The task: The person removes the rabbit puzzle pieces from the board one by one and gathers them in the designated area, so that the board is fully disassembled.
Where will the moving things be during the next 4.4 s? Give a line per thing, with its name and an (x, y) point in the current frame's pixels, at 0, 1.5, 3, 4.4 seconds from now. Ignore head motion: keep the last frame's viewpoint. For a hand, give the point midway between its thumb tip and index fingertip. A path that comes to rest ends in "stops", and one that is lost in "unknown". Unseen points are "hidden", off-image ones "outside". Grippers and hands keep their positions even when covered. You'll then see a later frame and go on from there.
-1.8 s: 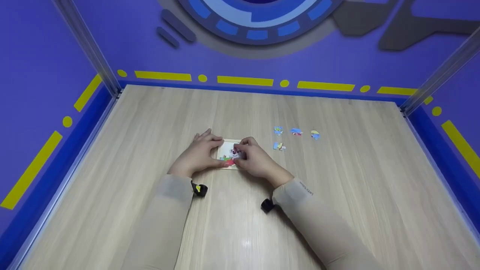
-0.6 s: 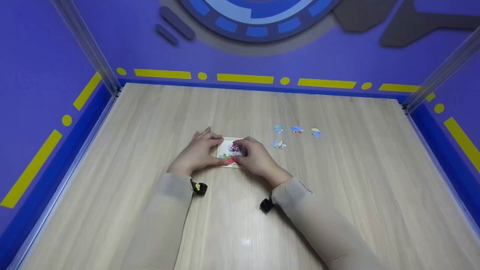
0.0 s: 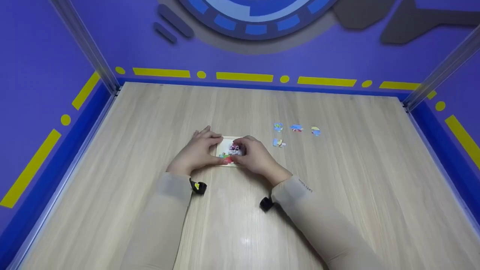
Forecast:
rabbit face puzzle piece: (235, 149) (300, 138) (297, 143) (297, 144)
right hand: (235, 153) (299, 142) (298, 143) (240, 151)

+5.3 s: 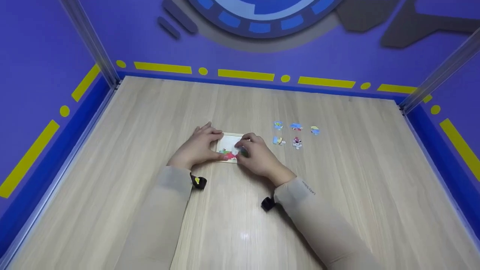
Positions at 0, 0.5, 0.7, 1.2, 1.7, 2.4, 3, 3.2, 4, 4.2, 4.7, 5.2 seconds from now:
white and pale blue puzzle piece: (243, 149) (243, 149) (243, 148) (244, 147) (243, 145) (270, 138) (300, 136) (308, 134) (316, 143) stops
right hand: (239, 154) (240, 154) (240, 153) (241, 151) (243, 146) (269, 140) (299, 138) (307, 137) (317, 145) (318, 146) (317, 146) (318, 140)

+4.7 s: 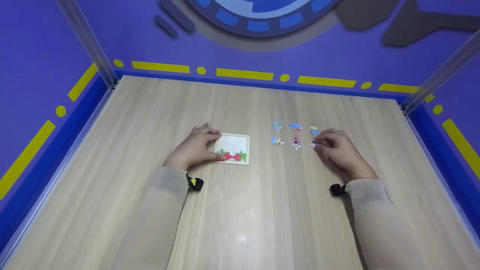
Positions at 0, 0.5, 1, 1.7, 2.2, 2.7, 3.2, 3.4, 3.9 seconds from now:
right hand: (317, 146) (318, 141) (320, 139) (301, 133) (255, 126) (229, 140) (224, 151) (225, 154) (225, 156)

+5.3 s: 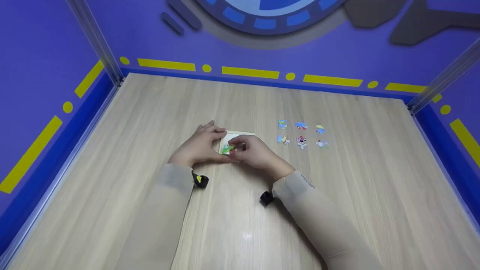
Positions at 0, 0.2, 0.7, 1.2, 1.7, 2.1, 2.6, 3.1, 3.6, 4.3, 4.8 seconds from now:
green and yellow corner puzzle piece: (227, 150) (229, 149) (257, 149) (279, 152) (283, 156) stops
right hand: (232, 153) (235, 152) (261, 152) (284, 155) (287, 158) (288, 158) (283, 151) (261, 147) (238, 152) (239, 157) (238, 156)

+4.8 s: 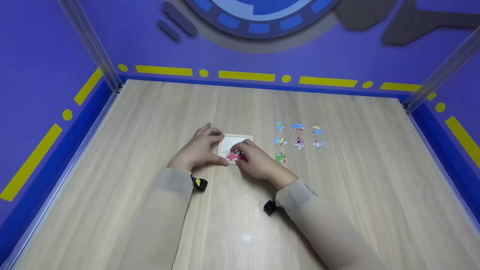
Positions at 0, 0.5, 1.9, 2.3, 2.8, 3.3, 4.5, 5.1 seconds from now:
red and white puzzle piece: (234, 157) (234, 157) (239, 155) (269, 153) (299, 151) (304, 155) (302, 160) (303, 161)
right hand: (236, 159) (236, 159) (243, 158) (270, 157) (303, 155) (307, 158) (305, 163) (306, 164)

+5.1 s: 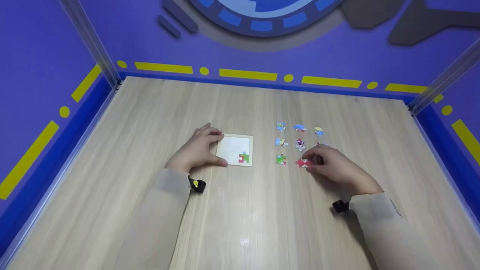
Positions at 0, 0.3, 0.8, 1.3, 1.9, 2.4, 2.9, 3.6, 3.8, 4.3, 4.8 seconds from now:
green and red corner puzzle piece: (244, 158) (244, 158) (244, 158) (244, 158) (244, 158) (244, 157) (244, 156) (245, 157) (245, 157) (245, 157) (260, 153)
right hand: (307, 166) (304, 164) (281, 160) (252, 149) (246, 153) (245, 158) (245, 159) (244, 161) (243, 161) (243, 161) (259, 156)

